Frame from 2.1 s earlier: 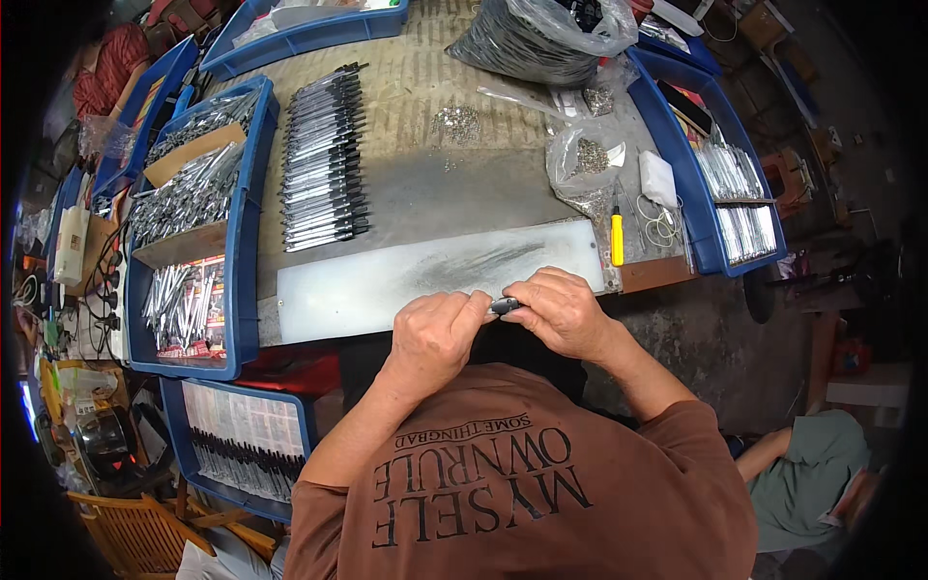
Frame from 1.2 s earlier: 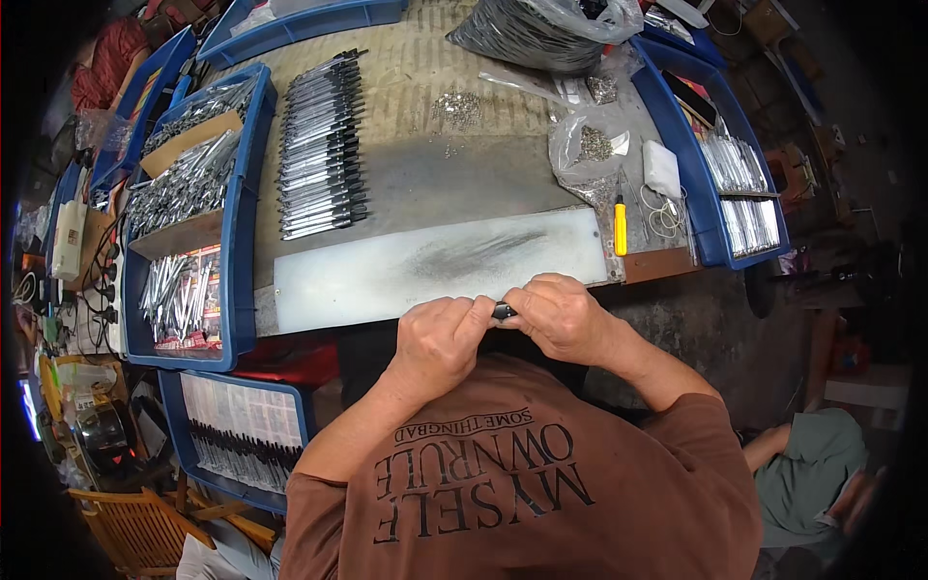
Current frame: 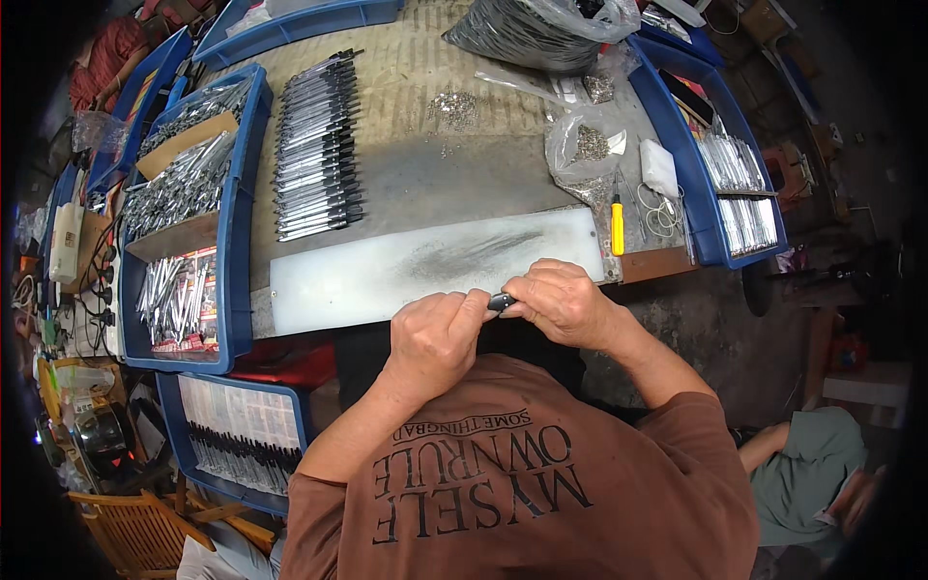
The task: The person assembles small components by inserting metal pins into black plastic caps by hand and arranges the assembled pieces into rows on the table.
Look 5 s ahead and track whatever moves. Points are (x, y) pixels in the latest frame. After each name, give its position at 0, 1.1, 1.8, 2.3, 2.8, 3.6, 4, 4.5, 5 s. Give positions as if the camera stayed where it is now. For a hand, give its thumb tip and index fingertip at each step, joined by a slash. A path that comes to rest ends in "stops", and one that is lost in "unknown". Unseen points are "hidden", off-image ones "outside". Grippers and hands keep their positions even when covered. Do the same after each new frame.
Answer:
bunch of silver pens with black grips: (496, 303) (495, 301) (493, 297) (500, 282) (489, 253) stops
left hand: (486, 310)/(480, 301) (485, 307)/(480, 297) (478, 303)/(476, 291) (485, 289)/(482, 278) (482, 263)/(476, 256) stops
right hand: (509, 314)/(516, 295) (510, 311)/(519, 294) (509, 305)/(517, 288) (514, 290)/(516, 266) (573, 215)/(573, 200) (580, 157)/(578, 153) (586, 153)/(586, 151) (588, 157)/(585, 156) (591, 158)/(587, 157)

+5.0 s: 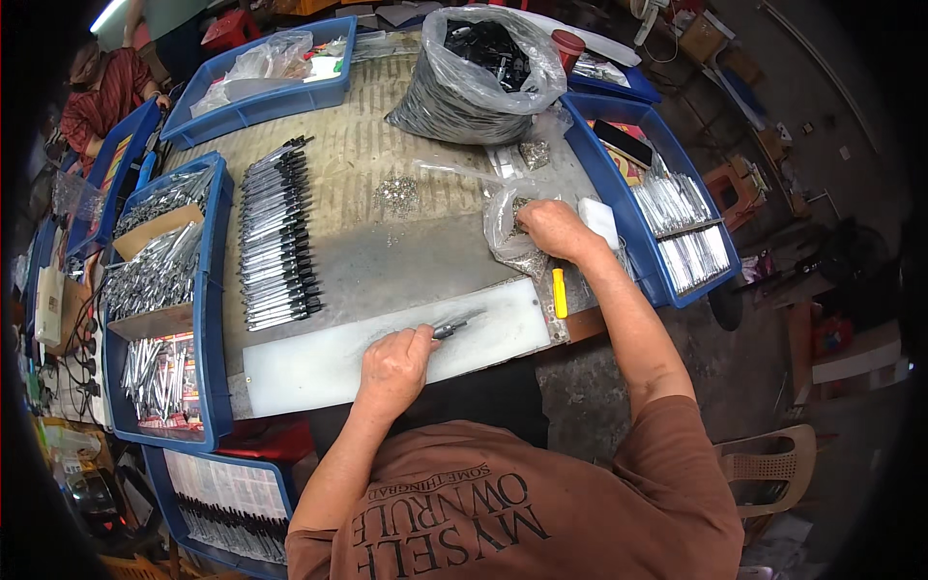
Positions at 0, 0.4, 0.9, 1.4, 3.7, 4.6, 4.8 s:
right hand: (533, 224)/(529, 223) (536, 221)/(530, 220) (528, 224)/(530, 222) (527, 226)/(529, 223) (467, 325)/(468, 322) (464, 323)/(472, 317) (463, 323)/(473, 316)

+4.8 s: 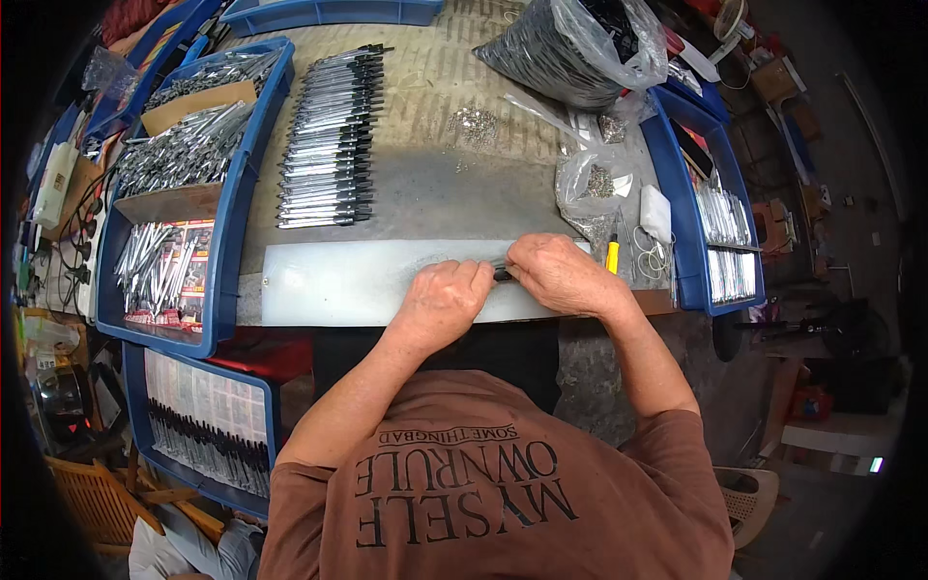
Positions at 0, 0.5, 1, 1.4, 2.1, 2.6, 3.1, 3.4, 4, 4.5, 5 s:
right hand: (516, 269)/(526, 265) (518, 268)/(529, 266) (511, 268)/(524, 260) (559, 232)/(560, 227) (589, 191)/(589, 188) (590, 194)/(587, 192) (593, 191)/(592, 191) (572, 219)/(572, 220) (514, 277)/(520, 274) (511, 277)/(522, 270) (515, 272)/(521, 261)

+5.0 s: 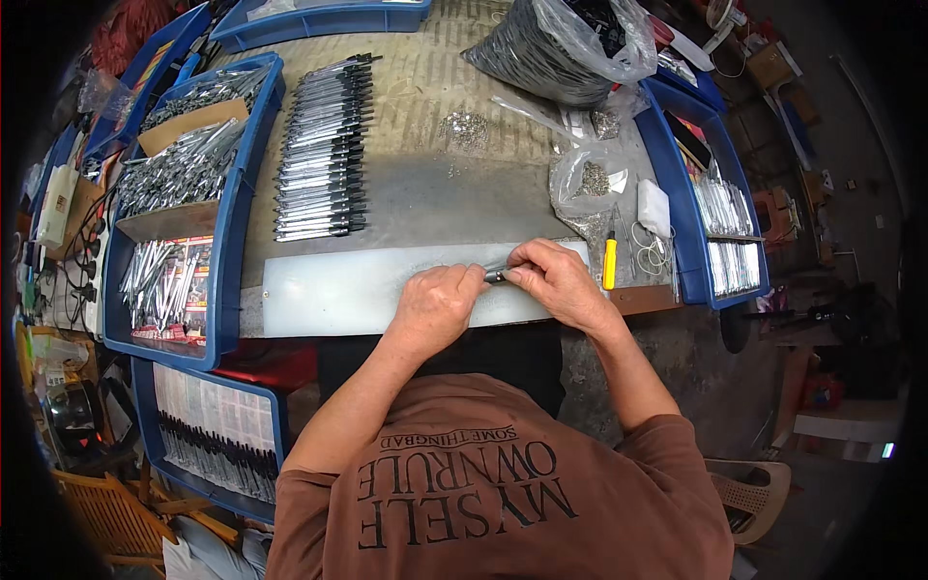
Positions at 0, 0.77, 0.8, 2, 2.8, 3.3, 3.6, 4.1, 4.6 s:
bunch of silver pens with black grips: (492, 277) (489, 284) (488, 284) (332, 113) (346, 107) (336, 103) hidden hidden hidden
left hand: (483, 287)/(471, 283) (482, 292)/(473, 288) (482, 291)/(472, 287) (331, 118)/(331, 112) (338, 113)/(348, 102) (336, 113)/(342, 102) (317, 146)/(312, 131) (194, 258)/(185, 249) (210, 272)/(205, 272)
right hand: (512, 275)/(517, 262) (496, 280)/(499, 284) (496, 278)/(501, 279) (490, 277)/(492, 251) (492, 277)/(491, 255) (491, 276)/(490, 252) (493, 272)/(491, 251) stops

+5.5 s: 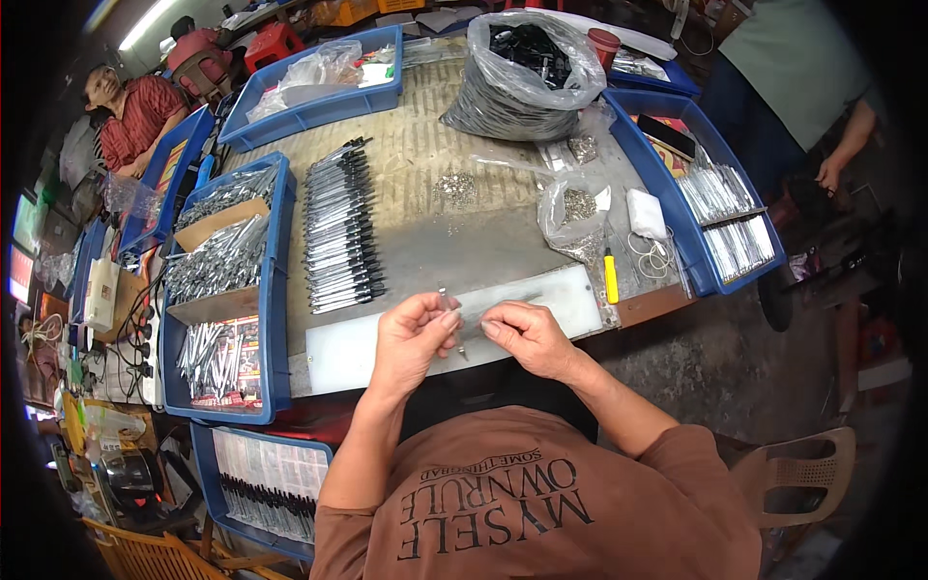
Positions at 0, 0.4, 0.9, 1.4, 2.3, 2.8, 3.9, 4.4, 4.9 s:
silver pen barrel: (452, 322) (468, 317) (470, 322) (466, 327) (463, 330) (463, 330) (468, 331) (498, 324) (492, 323)
silver pen barrel: hidden hidden hidden hidden hidden hidden (692, 179) (542, 284) (501, 318)
left hand: (454, 314)/(455, 304) (474, 310)/(473, 302) (478, 317)/(478, 313) (469, 315)/(468, 317) (467, 319)/(465, 323) (467, 320)/(465, 322) (470, 319)/(469, 321) (499, 316)/(502, 317) (491, 313)/(496, 315)
right hand: (487, 325)/(486, 324) (477, 340)/(483, 346) (494, 347)/(496, 341) (628, 242)/(628, 237) (701, 204)/(696, 199) (702, 207)/(699, 204) (689, 195)/(693, 196) (558, 308)/(553, 294) (510, 338)/(510, 334)

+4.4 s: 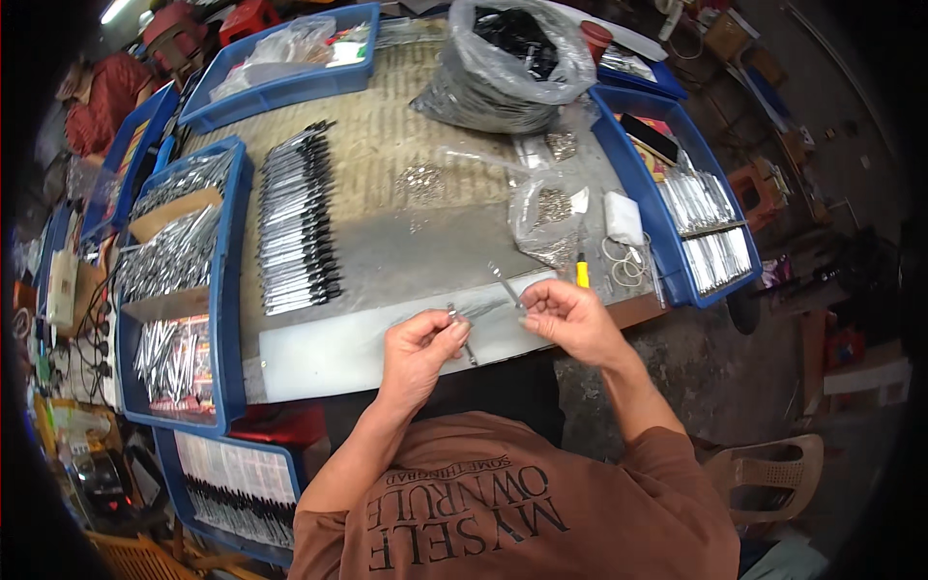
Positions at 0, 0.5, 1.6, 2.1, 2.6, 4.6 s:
silver pen barrel: (461, 333) (455, 332) (456, 338) (453, 341) (450, 342) (437, 315)
silver pen barrel: (510, 293) (465, 326) (463, 337) (460, 340) (455, 341) (440, 320)
left hand: (463, 326)/(466, 326) (454, 323)/(460, 324) (459, 329)/(463, 329) (458, 331)/(461, 334) (454, 330)/(460, 332) (437, 322)/(432, 316)
right hand: (527, 320)/(522, 303) (474, 348)/(474, 344) (468, 351)/(469, 356) (464, 353)/(466, 361) (461, 354)/(465, 358) (547, 65)/(536, 60)

